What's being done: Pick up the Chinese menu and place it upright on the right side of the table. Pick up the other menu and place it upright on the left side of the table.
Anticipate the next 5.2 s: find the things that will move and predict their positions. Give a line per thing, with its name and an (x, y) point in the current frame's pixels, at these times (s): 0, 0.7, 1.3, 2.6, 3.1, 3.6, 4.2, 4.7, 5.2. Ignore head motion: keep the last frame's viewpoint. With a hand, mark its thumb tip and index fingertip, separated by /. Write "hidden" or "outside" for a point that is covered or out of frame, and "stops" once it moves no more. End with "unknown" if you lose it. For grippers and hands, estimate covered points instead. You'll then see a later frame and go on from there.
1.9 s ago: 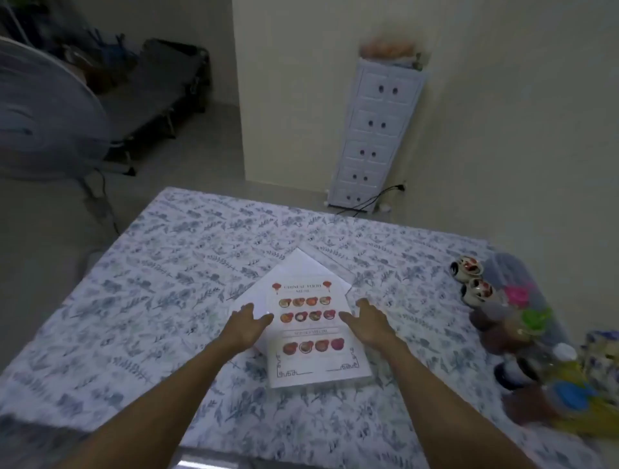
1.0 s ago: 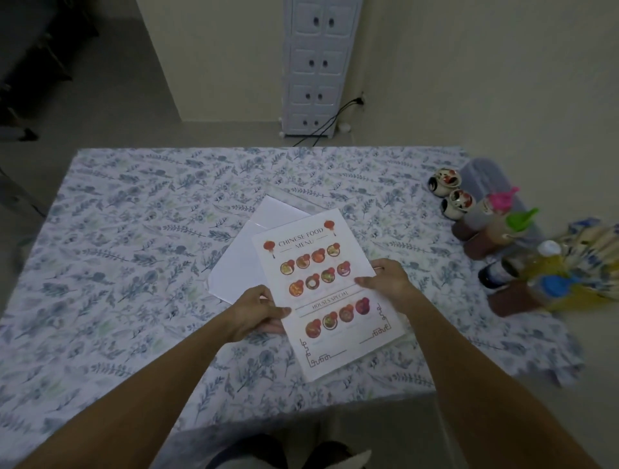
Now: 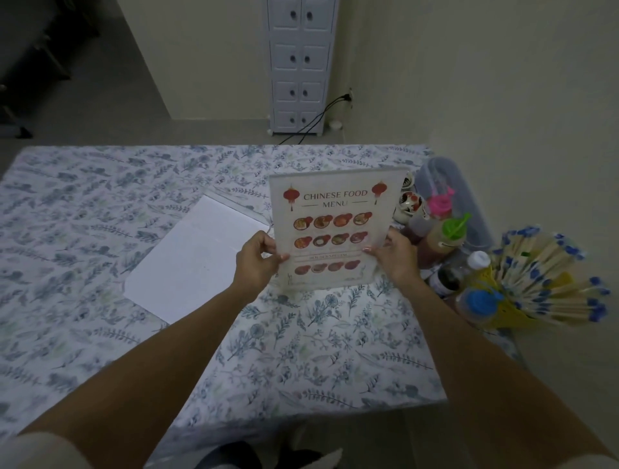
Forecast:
Thai food menu in clear stand: (198, 253) (198, 253) (198, 253) (171, 269) (151, 236) (140, 250) (138, 255) (127, 253) (127, 253)
left hand: (285, 254)/(273, 253) (272, 271)/(257, 238) (167, 278)/(162, 240) (111, 251)/(126, 249) (76, 249)/(78, 242) (59, 266)/(62, 259) (56, 272)/(67, 258) (149, 309)/(145, 271) (252, 286)/(251, 246)
right hand: (363, 252)/(371, 237) (354, 271)/(385, 253) (225, 297)/(256, 275) (201, 271)/(213, 261) (191, 234)/(200, 252) (183, 247)/(193, 258) (176, 254)/(180, 268) (207, 298)/(232, 265) (311, 278)/(344, 253)

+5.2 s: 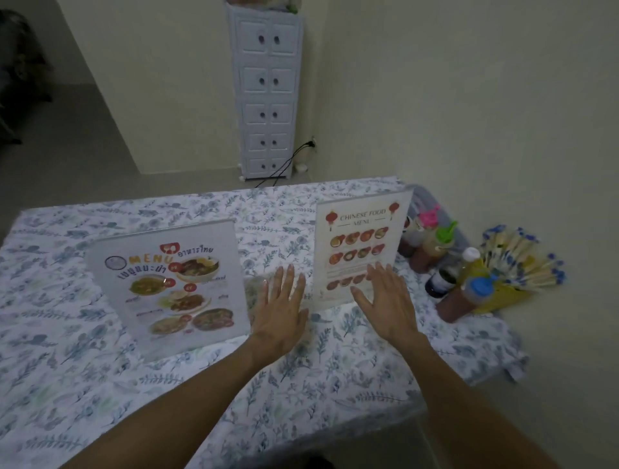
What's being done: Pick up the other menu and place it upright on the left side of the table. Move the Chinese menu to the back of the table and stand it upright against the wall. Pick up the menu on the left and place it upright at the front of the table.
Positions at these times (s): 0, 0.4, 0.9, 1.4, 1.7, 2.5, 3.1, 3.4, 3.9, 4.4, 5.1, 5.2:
Chinese food menu in clear stand: (358, 251) (358, 251) (352, 233) (373, 144) (384, 131) (379, 154) stops
left hand: (307, 300)/(299, 266) (331, 269)/(309, 250) (318, 248)/(315, 245) (344, 152)/(341, 146) (358, 141)/(357, 134) (360, 161)/(356, 158) (357, 161)/(352, 159) (355, 176)/(338, 161) (363, 184)/(337, 165) (323, 264)/(289, 227) (149, 311)/(90, 306) (144, 308)/(114, 303)
right hand: (357, 284)/(374, 262) (387, 254)/(393, 243) (380, 241)/(384, 237) (400, 152)/(406, 155) (405, 141)/(410, 144) (398, 162)/(401, 164) (398, 164)/(403, 166) (398, 174)/(407, 167) (395, 174)/(407, 158) (353, 249)/(374, 220) (230, 294)/(247, 268) (227, 293)/(237, 277)

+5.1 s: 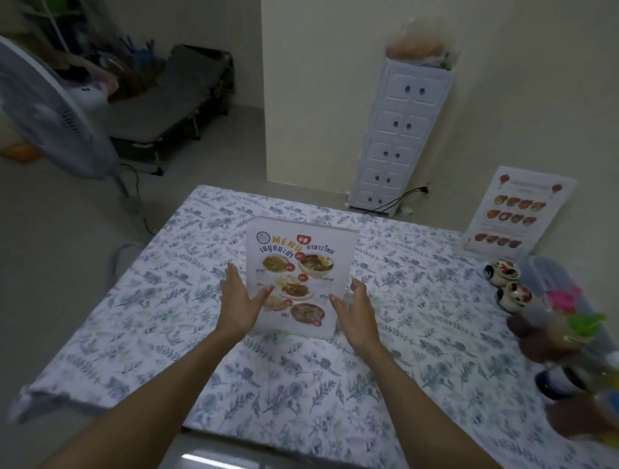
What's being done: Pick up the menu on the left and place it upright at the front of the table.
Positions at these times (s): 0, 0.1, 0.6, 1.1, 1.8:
Thai food menu in clear stand: (297, 281) (297, 281) (267, 232) (223, 168) (220, 165)
left hand: (271, 283)/(232, 263) (266, 280)/(245, 268) (228, 228)/(224, 232) (186, 161)/(183, 162) (189, 162)/(185, 159)
right hand: (333, 294)/(351, 279) (329, 294)/(340, 284) (296, 242)/(301, 239) (243, 174)/(250, 173) (237, 172)/(244, 173)

